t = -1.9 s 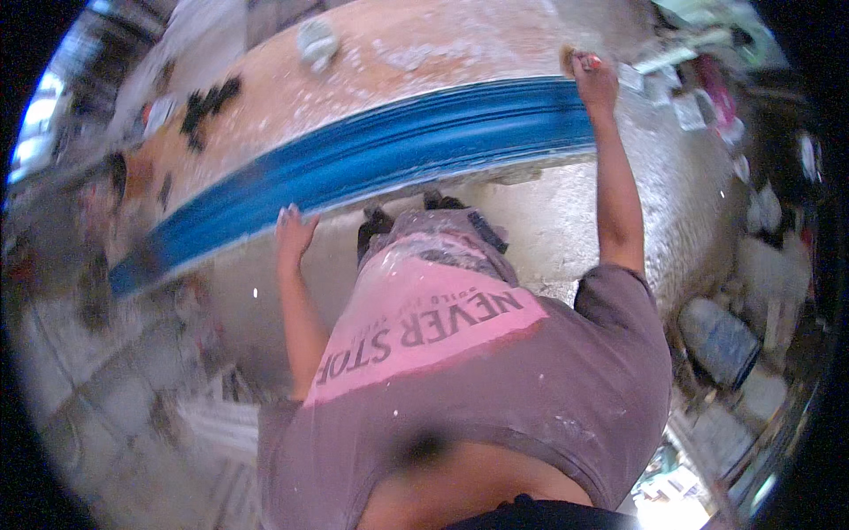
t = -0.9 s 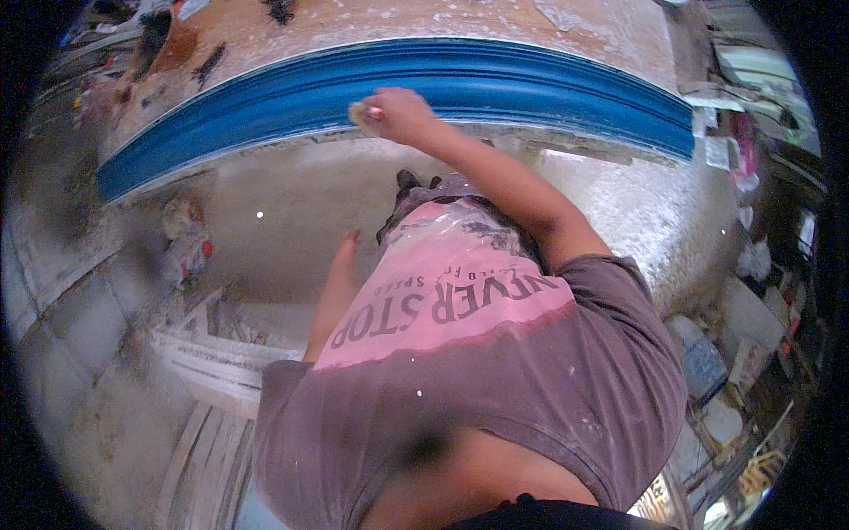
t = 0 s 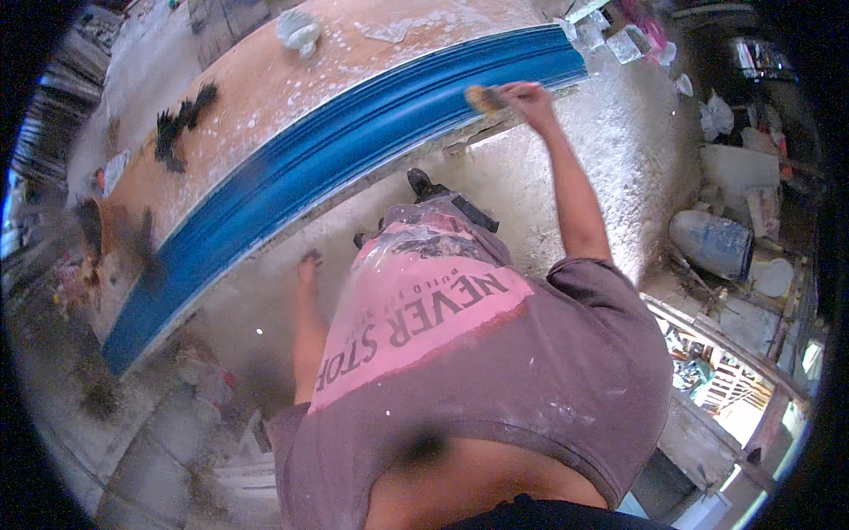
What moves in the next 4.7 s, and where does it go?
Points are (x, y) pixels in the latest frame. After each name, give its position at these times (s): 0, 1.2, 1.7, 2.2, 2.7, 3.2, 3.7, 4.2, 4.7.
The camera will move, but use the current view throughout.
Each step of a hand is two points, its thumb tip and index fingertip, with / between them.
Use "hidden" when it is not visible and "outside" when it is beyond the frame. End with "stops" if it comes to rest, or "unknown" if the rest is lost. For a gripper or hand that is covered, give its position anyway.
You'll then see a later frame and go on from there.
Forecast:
paintbrush with red-tipped handle: (491, 98) (506, 58) (354, 149) (214, 286) (154, 314) (115, 342) (100, 353) (97, 334) (86, 342)
left hand: (314, 252)/(318, 249) (347, 261)/(344, 259) (358, 319)/(361, 319) (317, 322)/(321, 322) (328, 361)/(334, 358) (231, 380)/(237, 379) (214, 412)/(215, 403) (200, 407)/(203, 403) (174, 392)/(177, 390)
right hand: (502, 96)/(501, 92) (507, 60)/(509, 53) (551, 96)/(555, 102) (229, 258)/(226, 250) (158, 300)/(157, 296) (115, 340)/(115, 335) (98, 355)/(99, 348) (103, 319)/(104, 316) (97, 341)/(95, 338)

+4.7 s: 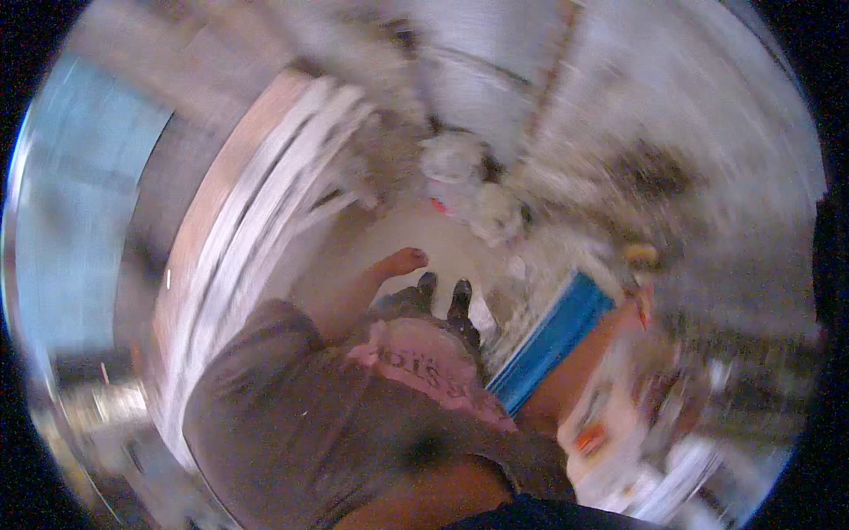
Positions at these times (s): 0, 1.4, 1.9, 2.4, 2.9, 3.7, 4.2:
paintbrush with red-tipped handle: (642, 268) (195, 360) (181, 327) (162, 344) stops
small brush with dark blue-tipped handle: hidden hidden (160, 402) (160, 402) (164, 389) (142, 370) (163, 365)
left hand: (419, 269)/(420, 265) (320, 420)/(322, 416) (314, 445)/(316, 443) (298, 457)/(302, 453) (286, 496)/(291, 493) (195, 443)/(190, 448) (196, 446)/(193, 450)
right hand: (612, 281)/(617, 280) (198, 329)/(203, 328) (186, 306)/(187, 302) (169, 406)/(166, 402) (166, 389)/(164, 384) (145, 367)/(144, 360) (159, 361)/(159, 357)

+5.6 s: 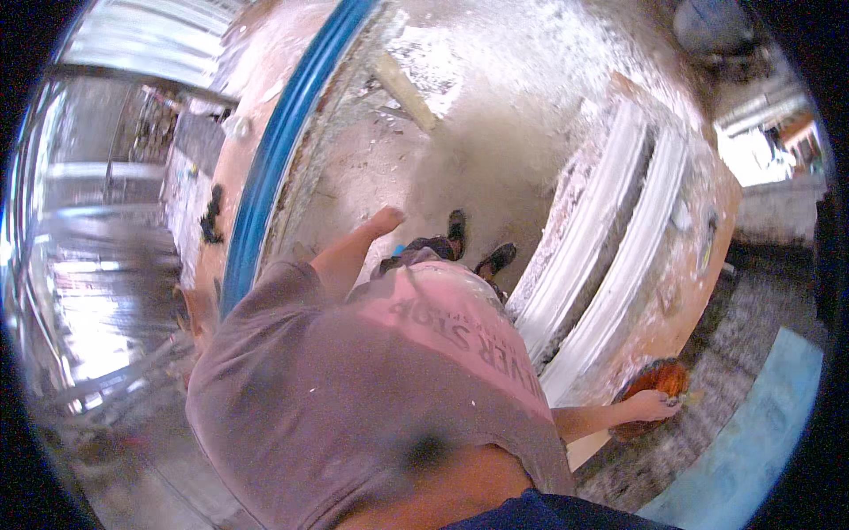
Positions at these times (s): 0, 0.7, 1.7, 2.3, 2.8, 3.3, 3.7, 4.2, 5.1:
large clear plastic oil bottle: hidden hidden (193, 350) (193, 350) (202, 344) (184, 332) (229, 307) (374, 318) (624, 430)
yellow bottle cap: hidden hidden (174, 357) (174, 357) (185, 344) (164, 332) (159, 350) (253, 422) outside
left hand: (412, 223)/(412, 219) (368, 242)/(372, 239) (348, 362)/(350, 364) (211, 358)/(209, 363) (204, 347)/(200, 348) (199, 333)/(188, 325) (251, 317)/(240, 286) (376, 316)/(406, 283) (604, 400)/(647, 404)
right hand: (665, 400)/(677, 404) (627, 270)/(638, 272) (232, 188)/(234, 183) (227, 251)/(229, 248) (244, 267)/(245, 263) (232, 291)/(233, 284) (220, 332)/(214, 318) (369, 349)/(395, 356) (613, 462)/(607, 466)

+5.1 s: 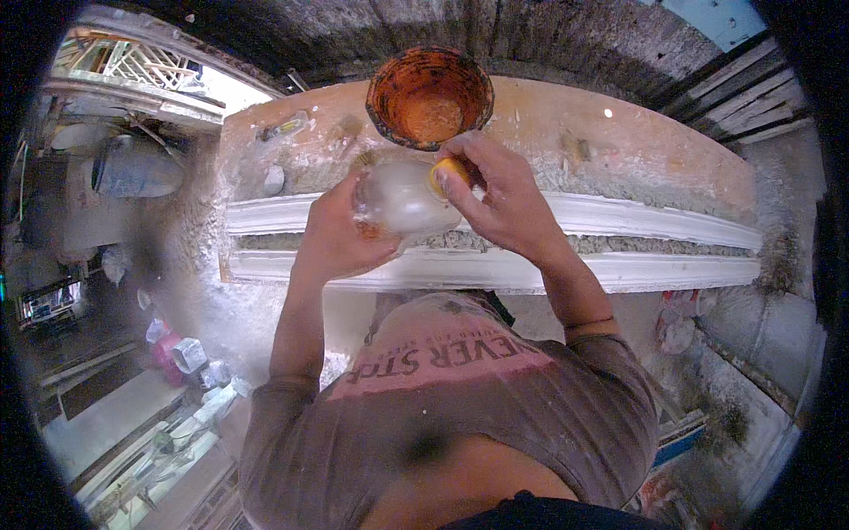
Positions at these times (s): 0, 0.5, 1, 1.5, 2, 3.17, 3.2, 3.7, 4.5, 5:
large clear plastic oil bottle: (395, 201) (424, 135) (394, 133) (394, 127) (424, 104) (422, 117) (422, 118) (407, 125) (392, 135) (381, 144)
yellow bottle cap: (448, 176) (482, 41) (446, 41) hidden hidden (513, 146) (502, 150) (437, 146) hidden hidden
orange bowl with black stains: (430, 99) (430, 99) (430, 99) (435, 110) (477, 126) (485, 118) stops
left hand: (398, 235)/(373, 174) (419, 173)/(413, 118) (390, 164)/(381, 112) (390, 150)/(372, 108) (420, 124)/(416, 88) (436, 141)/(421, 105) (435, 142)/(420, 107) (424, 136)/(413, 102) (345, 167)/(331, 98) (327, 176)/(285, 142)
right hand: (435, 182)/(455, 169) (464, 132)/(476, 110) (466, 130)/(447, 114) (485, 121)/(493, 136) (520, 151)/(526, 167) (496, 166)/(488, 169) (484, 170)/(478, 170) (397, 170)/(401, 158) (410, 159)/(400, 148) (412, 158)/(411, 153)

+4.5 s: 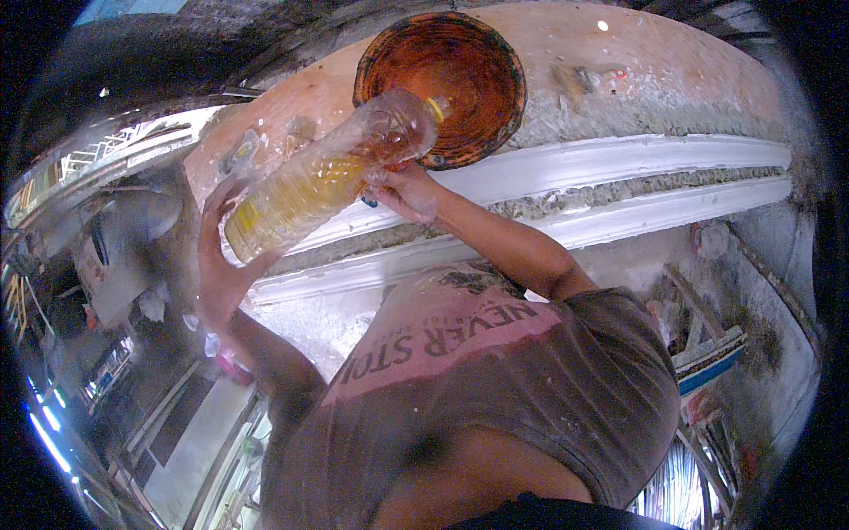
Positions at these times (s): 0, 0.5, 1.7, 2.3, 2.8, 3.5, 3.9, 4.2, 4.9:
large clear plastic oil bottle: (329, 172) (326, 179) (316, 186) (312, 188) (316, 187) (329, 181) (349, 187) (318, 175) (344, 95)
yellow bottle cap: hidden hidden (419, 174) (417, 175) (418, 171) (420, 172) (424, 183) (419, 182) (410, 188)
left hand: (290, 252)/(239, 182) (283, 246)/(231, 222) (282, 259)/(214, 230) (281, 261)/(198, 225) (294, 279)/(187, 218) (320, 274)/(189, 192) (318, 277)/(179, 218) (289, 239)/(167, 172) (333, 68)/outside
right hand: (366, 175)/(354, 158) (368, 173)/(368, 159) (389, 177)/(401, 144) (385, 176)/(392, 162) (387, 171)/(389, 157) (394, 170)/(397, 165) (404, 173)/(404, 171) (392, 166)/(394, 161) (392, 154)/(392, 160)

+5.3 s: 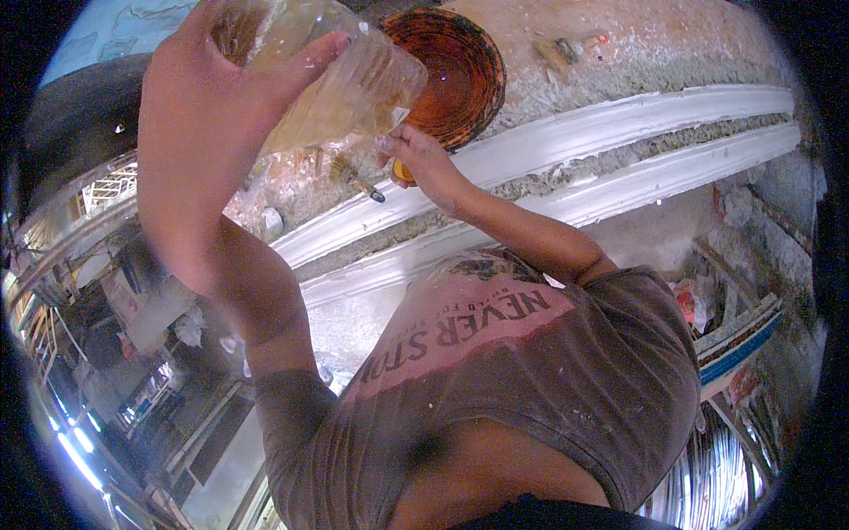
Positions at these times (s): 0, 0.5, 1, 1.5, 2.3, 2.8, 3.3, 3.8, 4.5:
large clear plastic oil bottle: (329, 77) (339, 102) (334, 72) (317, 93) (307, 132) (311, 133) (334, 144) (287, 146) (396, 49)
yellow bottle cap: (402, 172) (397, 182) (406, 158) (417, 163) (412, 170) (417, 175) (469, 110) (482, 100) (461, 68)
left hand: (368, 54)/outside (378, 59)/outside (339, 71)/outside (306, 107)/(197, 39) (254, 181)/(174, 152) (257, 170)/(199, 142) (258, 199)/(266, 182) (289, 188)/(205, 152) (406, 81)/outside
right hand: (377, 140)/(382, 151) (376, 145)/(376, 158) (387, 121)/(390, 135) (397, 124)/(398, 135) (395, 140)/(392, 129) (400, 146)/(395, 133) (479, 84)/(459, 76) (470, 88)/(461, 59) (421, 97)/(429, 48)

